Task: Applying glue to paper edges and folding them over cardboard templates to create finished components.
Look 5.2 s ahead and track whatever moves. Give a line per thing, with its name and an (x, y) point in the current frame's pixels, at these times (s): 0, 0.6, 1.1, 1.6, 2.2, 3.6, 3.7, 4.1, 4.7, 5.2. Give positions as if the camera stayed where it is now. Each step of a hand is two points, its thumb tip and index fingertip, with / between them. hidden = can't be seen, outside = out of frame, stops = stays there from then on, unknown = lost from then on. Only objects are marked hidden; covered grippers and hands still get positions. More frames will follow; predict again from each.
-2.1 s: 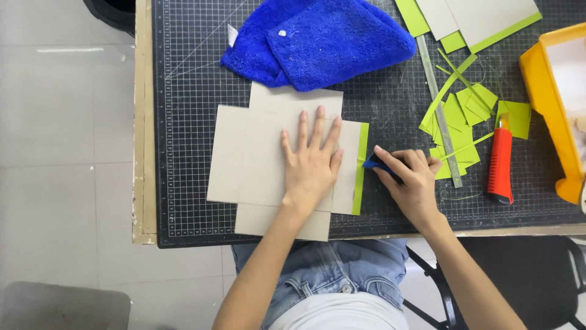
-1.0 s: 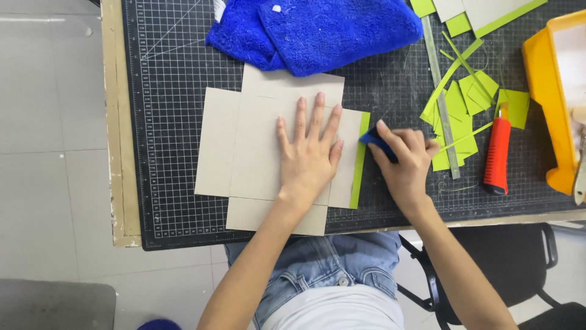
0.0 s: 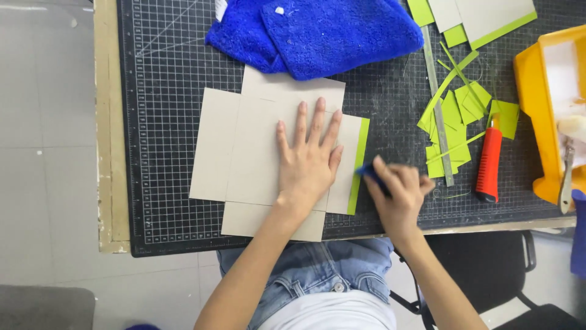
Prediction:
cross-shaped cardboard template with green paper: (279, 154) (279, 153) (277, 150) (279, 152) (232, 192) (229, 189) (231, 186) (265, 183) (268, 180) (270, 182)
blue and black scraper: (374, 176) (375, 156) (380, 126) (377, 142) (407, 125) (407, 125) (404, 121) (376, 126) (349, 117) (370, 99)
left hand: (342, 146)/(342, 112) (341, 145)/(342, 110) (341, 144)/(341, 110) (342, 145)/(341, 111) (283, 159)/(264, 128) (279, 152)/(256, 120) (282, 151)/(260, 118) (316, 155)/(303, 122) (320, 152)/(306, 120) (322, 152)/(308, 120)
right hand: (368, 174)/(376, 154) (367, 149)/(377, 127) (370, 131)/(379, 110) (368, 143)/(376, 124) (337, 67)/(335, 51) (364, 68)/(358, 52) (383, 120)/(391, 93) (371, 138)/(372, 114) (347, 115)/(343, 101) (366, 106)/(373, 84)

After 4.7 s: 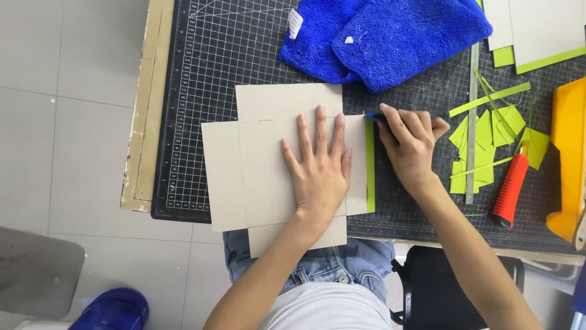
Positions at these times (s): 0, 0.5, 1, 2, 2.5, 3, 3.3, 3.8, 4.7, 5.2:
cross-shaped cardboard template with green paper: (292, 170) (294, 172) (291, 177) (296, 178) (288, 179) (307, 161) (306, 155) (302, 153) (300, 149) (300, 148)
blue and black scraper: (379, 122) (405, 108) (411, 78) (384, 149) (377, 156) (396, 125) (400, 117) (383, 132) (395, 159) (396, 170)
blue fluffy cloth: (383, 40) (383, 40) (426, 28) (425, 51) (397, 43) outside hidden hidden hidden hidden
left hand: (351, 151)/(343, 117) (353, 151)/(345, 117) (379, 55)/(381, 40) (367, 117)/(378, 111) (365, 114)/(388, 96) outside (358, 134)/(359, 98) stops
right hand: (383, 119)/(383, 104) (404, 113)/(420, 93) (431, 70)/(454, 47) (369, 171)/(419, 131) (361, 180)/(411, 134) (378, 144)/(434, 107) (404, 129)/(424, 96) (391, 137)/(395, 117) (402, 159)/(405, 147) (405, 171)/(405, 161)

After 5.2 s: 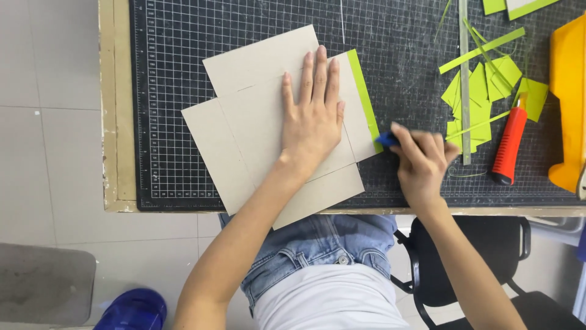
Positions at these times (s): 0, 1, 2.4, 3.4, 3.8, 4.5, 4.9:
cross-shaped cardboard template with green paper: (282, 124) (282, 123) (283, 129) (284, 126) (285, 136) stops
blue and black scraper: (388, 139) (379, 118) (355, 49) (376, 143) (451, 144) (411, 21) (332, 162)
left hand: (344, 101)/(337, 59) (343, 102)/(336, 59) (344, 101)/(335, 60) (343, 98)/(335, 56) outside outside (400, 5)/outside
right hand: (396, 137)/(395, 126) (387, 113)/(384, 102) (362, 52)/(357, 29) (388, 144)/(381, 128) (465, 140)/(469, 104) (394, 30)/outside (333, 172)/(340, 136)

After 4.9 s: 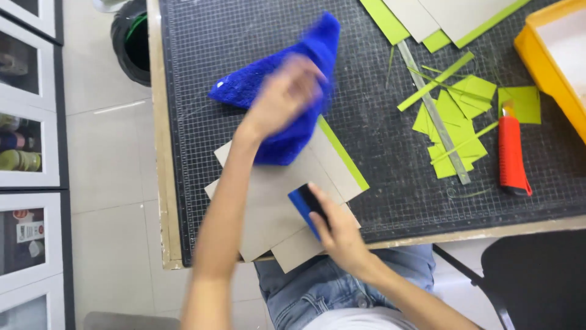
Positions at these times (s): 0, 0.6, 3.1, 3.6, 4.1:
cross-shaped cardboard template with green paper: (286, 191) (283, 190) (282, 160) (273, 164) (283, 187)
blue and black scraper: (309, 208) (305, 211) hidden hidden (363, 206)
blue fluffy cloth: (282, 96) (345, 117) (220, 20) stops
left hand: (318, 90)/(322, 79) (358, 185)/(373, 190) (281, 53)/(286, 37) (316, 129)/(317, 104) (343, 189)/(357, 171)

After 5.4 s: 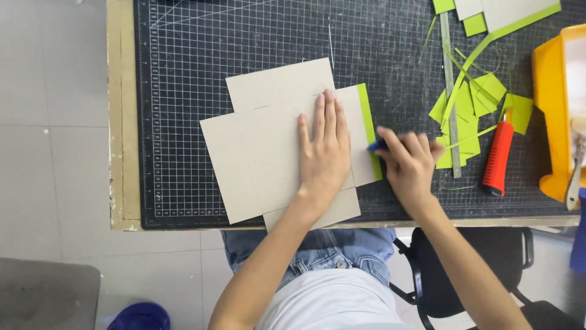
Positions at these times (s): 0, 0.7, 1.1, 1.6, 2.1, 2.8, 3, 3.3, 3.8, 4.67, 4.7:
cross-shaped cardboard template with green paper: (291, 147) (294, 147) (295, 152) (301, 157) (301, 167) (365, 159) (344, 148) (333, 154) (341, 148) (344, 140) (343, 139)
blue and black scraper: (378, 146) (414, 159) (435, 157) (435, 157) (440, 147) (471, 165) (441, 157) (436, 156) (433, 160) (337, 45) (326, 56)
left hand: (345, 133)/(341, 102) (345, 134)/(342, 104) (356, 140)/(345, 105) (359, 139)/(351, 108) (332, 222)/(360, 201) (303, 221)/(281, 220) (286, 178)/(267, 155) (272, 147)/(257, 138) (276, 124)/(261, 111) (280, 122)/(277, 121) (280, 122)/(277, 121)
right hand: (377, 148)/(380, 130) (410, 162)/(426, 132) (375, 134)/(374, 111) (384, 105)/(392, 79) (432, 153)/(452, 136) (460, 161)/(492, 133) (429, 171)/(463, 144) (427, 170)/(452, 150) (427, 175)/(445, 136) (331, 62)/(340, 21) (322, 73)/(329, 34)

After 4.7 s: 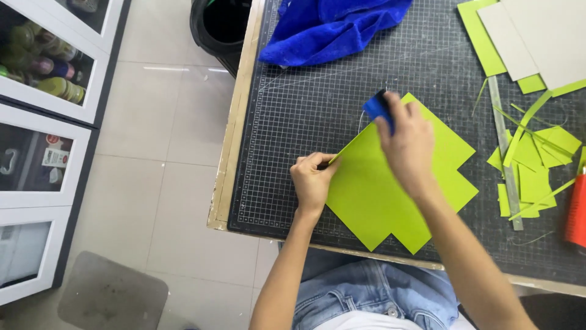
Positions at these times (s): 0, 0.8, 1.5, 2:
cross-shaped cardboard template with green paper: (394, 176) (405, 179) (400, 179) (393, 183)
blue and black scraper: (379, 110) (456, 74) (492, 100) (501, 112)
left hand: (340, 158)/(338, 156) (344, 160)/(343, 156) (339, 158)/(334, 159) (330, 153)/(328, 143)
right hand: (377, 123)/(383, 96) (442, 93)/(457, 64) (480, 115)/(494, 93) (386, 151)/(393, 127)

